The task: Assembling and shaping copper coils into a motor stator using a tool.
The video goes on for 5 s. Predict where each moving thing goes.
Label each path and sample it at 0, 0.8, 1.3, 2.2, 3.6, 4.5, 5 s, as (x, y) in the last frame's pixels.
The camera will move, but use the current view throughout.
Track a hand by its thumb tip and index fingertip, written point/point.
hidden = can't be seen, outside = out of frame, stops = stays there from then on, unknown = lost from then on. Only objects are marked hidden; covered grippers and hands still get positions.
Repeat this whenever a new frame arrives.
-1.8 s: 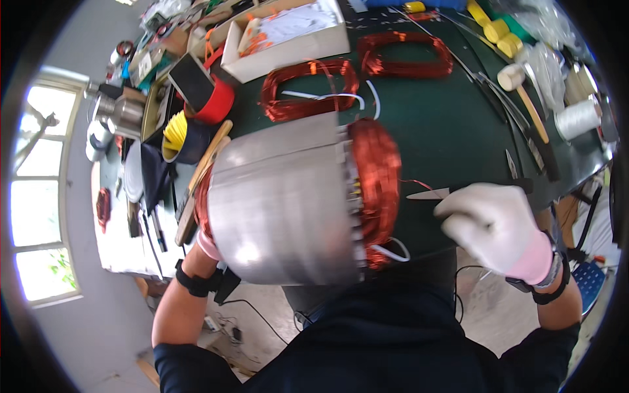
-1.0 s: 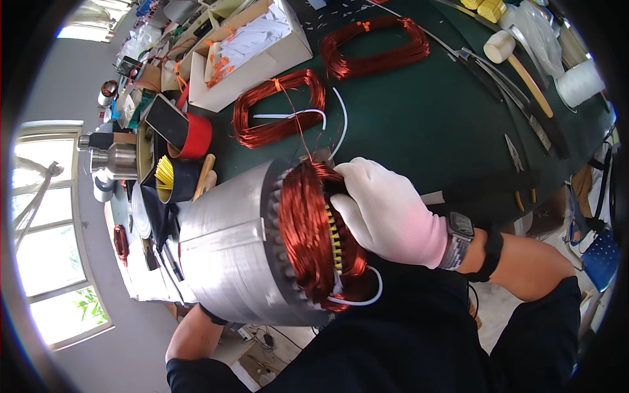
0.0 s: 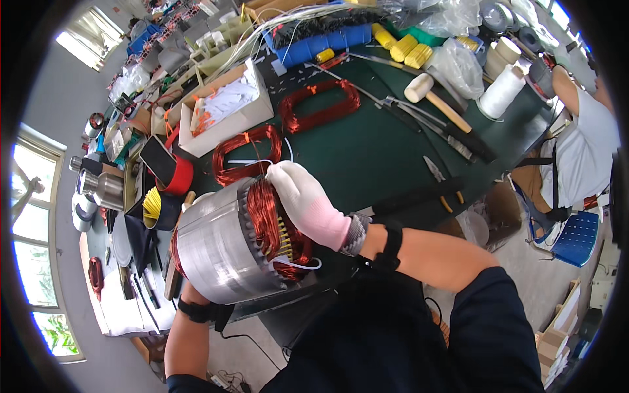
steel motor stator with copper windings: (239, 239) (235, 246) (231, 252) (234, 280) (224, 240) (278, 233) (242, 237)
long flat steel blade tool: (442, 134) (434, 125) (411, 149) (336, 215) (266, 213) (296, 103) (352, 171)
left hand: (200, 235)/(203, 212) (185, 242)/(202, 222) (203, 249)/(215, 222) (188, 282)/(203, 257) (221, 249)/(225, 210) (215, 283)/(209, 271) (198, 270)/(197, 257)
right hand: (272, 173)/(273, 178) (457, 152)/(453, 131) (438, 172)/(426, 153) (387, 225)/(355, 216) (293, 229)/(286, 221) (322, 107)/(302, 86) (378, 187)/(373, 171)

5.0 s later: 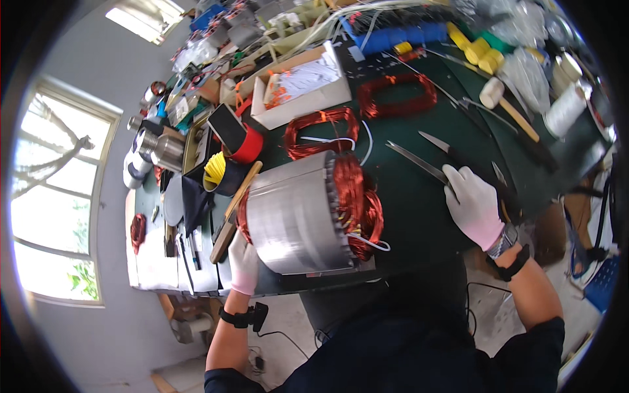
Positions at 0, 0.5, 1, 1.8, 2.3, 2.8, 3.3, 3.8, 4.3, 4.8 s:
steel motor stator with copper windings: (308, 212) (303, 219) (304, 220) (290, 232) (285, 240) (290, 242) (289, 242) (287, 236) hidden hidden
long flat steel blade tool: (428, 167) (423, 174) (422, 175) (366, 229) (332, 231) (368, 218) (356, 220) (345, 222) (372, 218) (366, 215)
left hand: (255, 237)/(256, 225) (273, 214)/(275, 189) (258, 214)/(253, 190) (263, 234)/(246, 213) (261, 250)/(252, 232) (276, 244)/(276, 229) (262, 250)/(274, 238) (265, 246)/(288, 236) unknown
right hand: (449, 187)/(448, 171) (448, 190)/(448, 175) (448, 192)/(448, 176) (431, 234)/(403, 222) (375, 233)/(353, 224) (423, 219)/(397, 214) (386, 227)/(357, 220) (390, 226)/(361, 217) (432, 220)/(402, 212) (422, 213)/(393, 206)

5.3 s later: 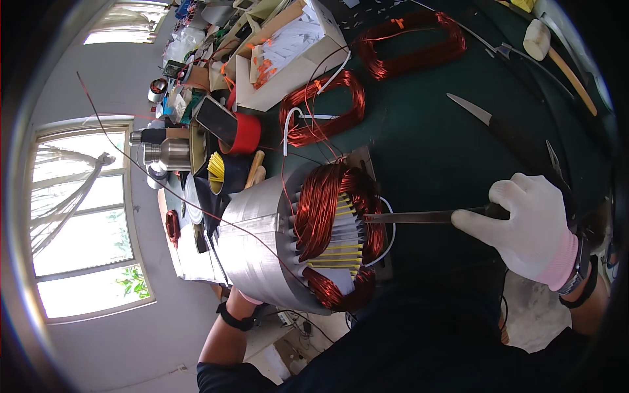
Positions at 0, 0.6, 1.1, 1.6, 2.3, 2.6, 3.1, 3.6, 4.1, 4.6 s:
steel motor stator with copper windings: hidden hidden hidden (317, 229) (357, 202) (322, 205) (299, 232) (298, 237) (296, 239) (298, 234)
long flat steel blade tool: (423, 217) (375, 231) (417, 201) (469, 160) (505, 95) (524, 126) (517, 118) stops
black-handled steel rod with pressing foot: (552, 77) (552, 77) (552, 77) (552, 77) (552, 77) (552, 77) (536, 98) (417, 220) (408, 221) (338, 222)
right hand: (487, 226)/(461, 217) (407, 236)/(412, 228) (380, 243)/(369, 230) (539, 180)/(515, 161) (543, 127)/(530, 97) (561, 126)/(562, 96) (572, 167)/(568, 131) (506, 238)/(458, 217) (493, 229)/(444, 212) (407, 224)/(366, 212)

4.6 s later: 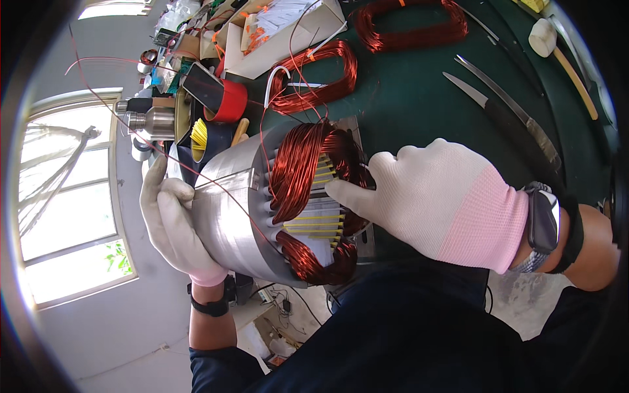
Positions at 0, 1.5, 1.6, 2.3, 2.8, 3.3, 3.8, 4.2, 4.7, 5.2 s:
steel motor stator with copper windings: (278, 203) (273, 205) (272, 206) (274, 205) (276, 203) (348, 185) (309, 190) (306, 189) (291, 200) (291, 200)
black-handled steel rod with pressing foot: (320, 193) (405, 195) (404, 195) (405, 203) (377, 183) (457, 171) (496, 130) (458, 128) (475, 175) (464, 171)
left hand: (165, 194)/(159, 158) (173, 193)/(171, 160) (173, 193)/(171, 160) (168, 196)/(172, 164) (162, 193)/(167, 159) (275, 192)/(282, 178) (294, 201)/(277, 175) (294, 199)/(281, 174) (208, 152)/(209, 150) (218, 117)/(220, 118)
right hand: (393, 199)/(351, 183) (483, 214)/(457, 191) (486, 216)/(462, 192) (482, 221)/(448, 198) (459, 185)/(416, 166) (467, 177)/(458, 145) (560, 145)/(542, 126) (537, 179)/(530, 134) (491, 210)/(476, 171) (505, 233)/(500, 203)

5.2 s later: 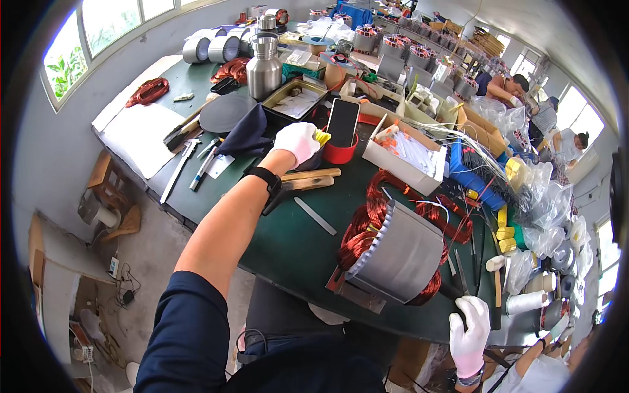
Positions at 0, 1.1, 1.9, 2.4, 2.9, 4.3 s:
black-handled steel rod with pressing foot: (448, 290) (416, 269) (424, 281) (428, 284) stops
left hand: (319, 142)/(313, 141) (342, 241)/(327, 244) (353, 240)/(342, 241) (348, 244)/(333, 241) (342, 237)/(327, 233) (315, 217)/(315, 213)
right hand: (457, 318)/(461, 304) (466, 288)/(467, 281) (460, 316)/(466, 306) (439, 299)/(445, 293) (428, 291)/(441, 293) (439, 295)/(452, 301)

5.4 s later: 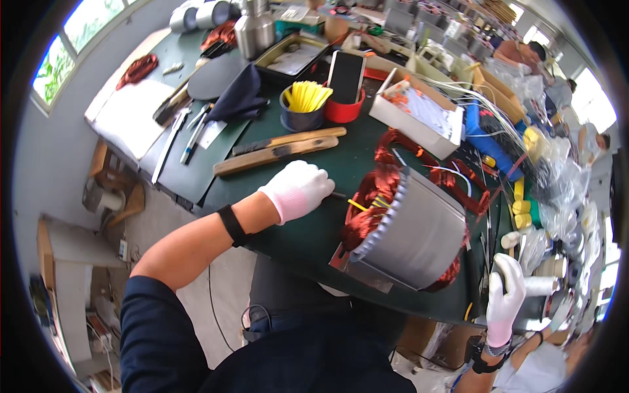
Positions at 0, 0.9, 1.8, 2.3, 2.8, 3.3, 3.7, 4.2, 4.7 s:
steel motor stator with copper windings: (408, 229) (407, 232) (396, 223) (406, 228) (391, 220) (336, 192) (334, 197) (416, 231) (395, 225)
black-handled steel rod with pressing foot: (492, 267) (492, 267) (492, 267) (492, 267) (492, 267) (492, 267) (483, 270) (471, 291) (469, 231)
flat grey plastic stick: (339, 195) (351, 201) (330, 188) (320, 182) stops
yellow slot wedge strip: (358, 205) (358, 205) (375, 212) hidden hidden hidden hidden hidden hidden
left hand: (316, 194)/(315, 190) (320, 204)/(327, 192) (340, 221)/(338, 213) (340, 237)/(351, 231) (354, 225)/(345, 215) (325, 171)/(329, 152) (348, 198)/(365, 176) (377, 198)/(388, 176) (385, 200)/(391, 191)
right hand: (497, 278)/(499, 262) (503, 219)/(496, 199) (483, 224)/(504, 195) (490, 271)/(485, 246) (439, 255)/(428, 265) (476, 272)/(480, 270) (486, 298)/(489, 287) (471, 295)/(476, 298) (473, 295)/(479, 276)

